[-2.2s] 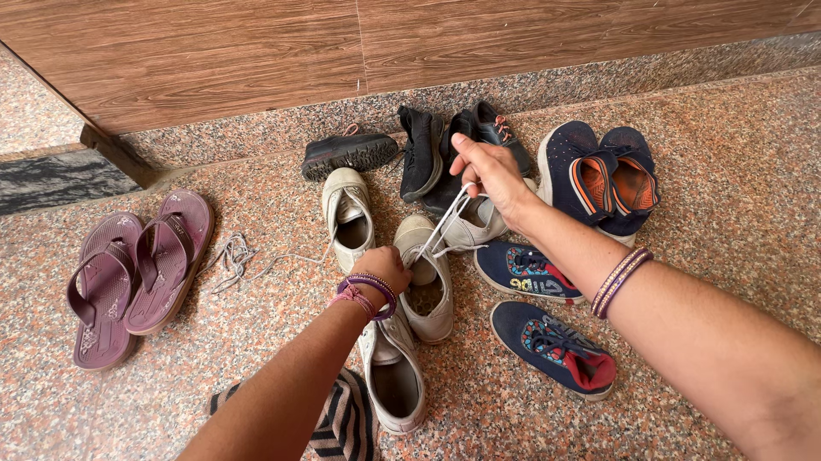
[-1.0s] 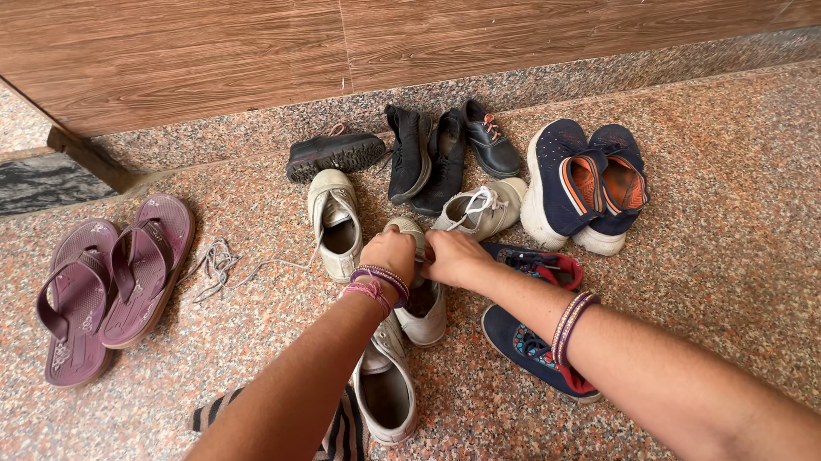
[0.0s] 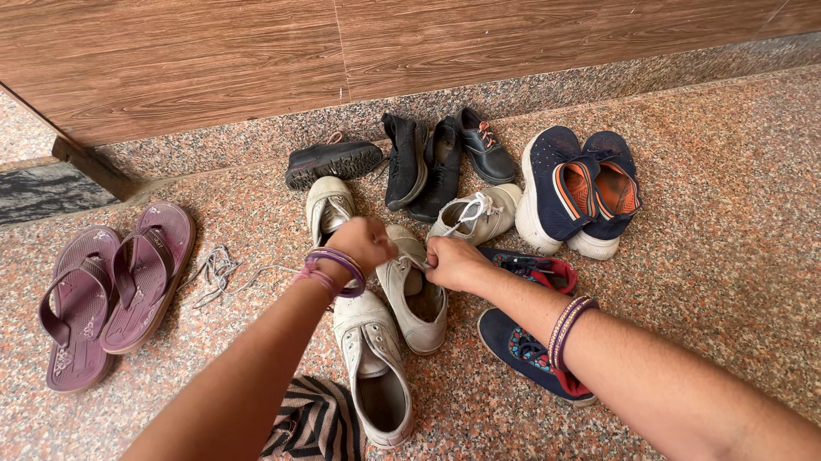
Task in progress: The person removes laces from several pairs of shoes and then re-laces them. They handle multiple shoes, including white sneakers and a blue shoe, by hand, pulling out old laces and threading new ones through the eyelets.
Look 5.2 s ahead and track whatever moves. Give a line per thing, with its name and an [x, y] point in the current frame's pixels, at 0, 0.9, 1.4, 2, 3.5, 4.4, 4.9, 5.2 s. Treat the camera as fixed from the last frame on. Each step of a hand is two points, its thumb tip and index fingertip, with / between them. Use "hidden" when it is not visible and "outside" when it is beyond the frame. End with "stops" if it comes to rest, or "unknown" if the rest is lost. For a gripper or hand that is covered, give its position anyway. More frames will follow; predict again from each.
white shoelace: [408, 259] [413, 269] [419, 268] [410, 270] [392, 231] [355, 228] [400, 267] [404, 261]
left hand: [393, 251]/[381, 242] [416, 289]/[397, 254] [396, 286]/[413, 267] [414, 280]/[417, 266] [375, 194]/[351, 214] [405, 282]/[370, 240] [390, 279]/[380, 275] [391, 279]/[380, 273]
right hand: [431, 277]/[437, 265] [428, 282]/[432, 266] [429, 278]/[435, 260] [431, 279]/[438, 266] [430, 282]/[434, 269] [421, 262]/[417, 256] [416, 270]/[419, 265] [409, 247]/[414, 245]

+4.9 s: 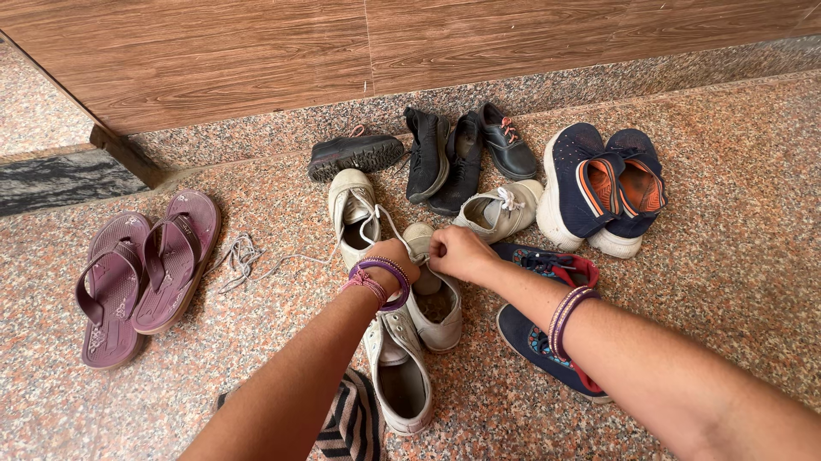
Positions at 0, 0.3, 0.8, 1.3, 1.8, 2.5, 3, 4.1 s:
white shoelace: [418, 260] [423, 254] [431, 238] [409, 208] [397, 209] [394, 206] [381, 202] [290, 244]
left hand: [408, 271]/[398, 267] [409, 272]/[398, 265] [408, 273]/[398, 264] [438, 240]/[432, 240] [406, 187]/[406, 213] [425, 284]/[395, 257] [409, 269]/[385, 261] [230, 233]/[225, 236]
right hand: [435, 263]/[438, 258] [429, 240]/[433, 238] [425, 203]/[431, 199] [384, 169]/[385, 169] [432, 246]/[416, 211] [422, 185]/[417, 201] [408, 195]/[403, 205] [345, 234]/[339, 228]

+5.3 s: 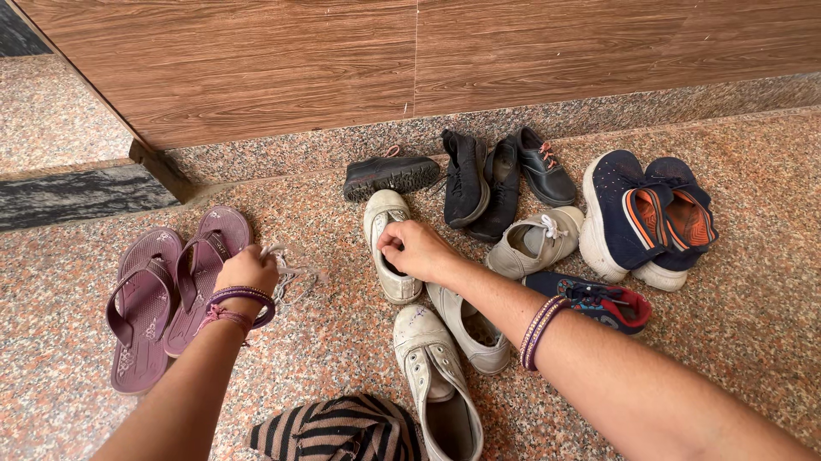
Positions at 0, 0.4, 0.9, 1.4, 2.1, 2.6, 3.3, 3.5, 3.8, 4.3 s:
off-white canvas sneaker: [472, 325] [472, 325] [472, 325] [472, 325] [467, 314] [437, 305] [425, 297] stops
off-white canvas sneaker: [535, 242] [535, 242] [535, 242] [535, 242] [532, 245] [497, 311] [487, 324] stops
white shoelace: [277, 261] [295, 266] [312, 278] [286, 282] stops
white shoelace: [549, 227] [549, 227] [549, 227] [549, 227] [549, 227] [549, 227] [496, 304] [496, 301] stops
left hand: [270, 256]/[265, 260] [293, 299]/[298, 277] [297, 248]/[298, 254] [414, 247]/[412, 250] [454, 310]/[447, 274] [428, 294]/[429, 272] [478, 314]/[468, 296] [479, 316]/[465, 304] [480, 317]/[476, 276] [483, 326]/[486, 285]
right hand: [386, 251]/[381, 249] [375, 261]/[372, 255] [399, 250]/[392, 242] [475, 238]/[470, 235] [486, 275]/[489, 258] [498, 356]/[482, 357] [498, 308]/[501, 304] [497, 311]/[499, 306] [499, 306]/[498, 298] [498, 285]/[505, 284]

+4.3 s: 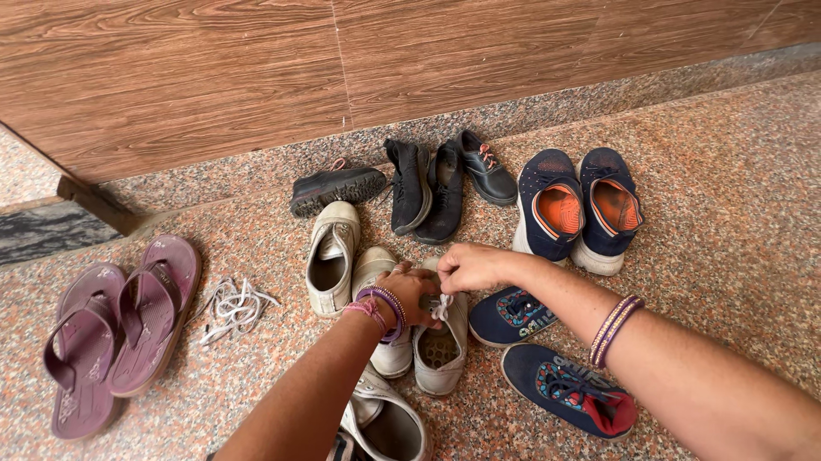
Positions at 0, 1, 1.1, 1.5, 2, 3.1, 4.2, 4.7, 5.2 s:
white shoelace: [443, 303] [448, 285] [450, 302] [450, 302] [457, 309] [444, 299] [458, 274] [440, 301] [440, 290]
left hand: [437, 332]/[439, 292] [440, 330]/[437, 297] [443, 324]/[437, 294] [438, 313]/[434, 298] [422, 292]/[419, 288] [426, 298]/[422, 294] [439, 314]/[425, 291] [433, 285]/[423, 280] [432, 293]/[428, 268]
right hand: [448, 292]/[455, 290] [442, 245]/[441, 249] [446, 254]/[445, 248] [445, 308]/[449, 297] [481, 314]/[478, 312] [447, 321]/[453, 309] [467, 221]/[466, 223] [456, 313]/[450, 310] [439, 306]/[439, 303]

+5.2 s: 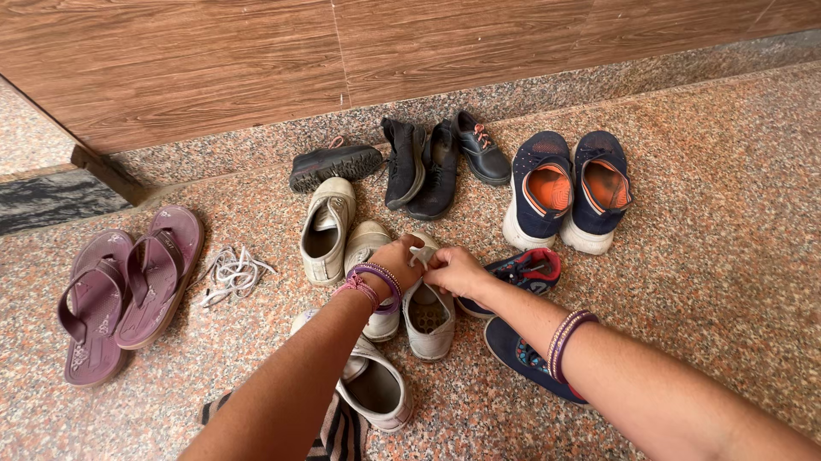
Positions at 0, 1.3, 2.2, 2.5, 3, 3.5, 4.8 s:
white shoelace: [422, 259] [422, 261] [429, 269] [420, 264] [415, 264] [435, 261] [450, 238]
left hand: [420, 267]/[418, 244] [416, 239]/[419, 244] [425, 287]/[403, 263] [408, 274]/[400, 264] [404, 274]/[397, 268] [405, 274]/[393, 264] [423, 270]/[424, 261]
right hand: [427, 280]/[428, 277] [440, 253]/[440, 251] [447, 265]/[446, 258] [425, 274]/[429, 267] [420, 272]/[426, 266] [427, 222]/[449, 243] [440, 286]/[446, 264]

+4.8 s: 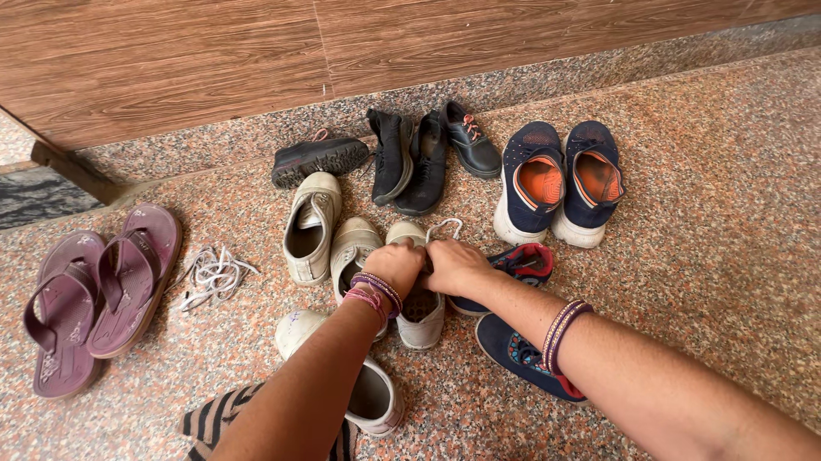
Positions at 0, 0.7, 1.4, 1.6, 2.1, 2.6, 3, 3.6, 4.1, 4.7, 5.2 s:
white shoelace: [439, 234] [420, 260] [379, 261] [402, 260] [410, 254] [418, 257] [426, 242] [426, 239] [438, 217] [440, 226] [443, 223]
left hand: [411, 267]/[412, 258] [405, 257]/[399, 253] [342, 191]/[338, 186] [391, 244]/[373, 239] [398, 269]/[387, 265] [395, 269]/[388, 262] [393, 268]/[383, 261] [394, 270]/[384, 259] [397, 267]/[384, 258] [399, 250]/[402, 246] [403, 257]/[401, 250]
right hand: [429, 284]/[435, 261] [428, 286]/[436, 262] [418, 278]/[433, 269] [416, 258]/[418, 254] [417, 266]/[417, 257] [419, 246]/[423, 246] [414, 184]/[438, 225] [412, 222]/[417, 231] [414, 167]/[447, 186] [433, 272]/[436, 262] [419, 273]/[432, 263]

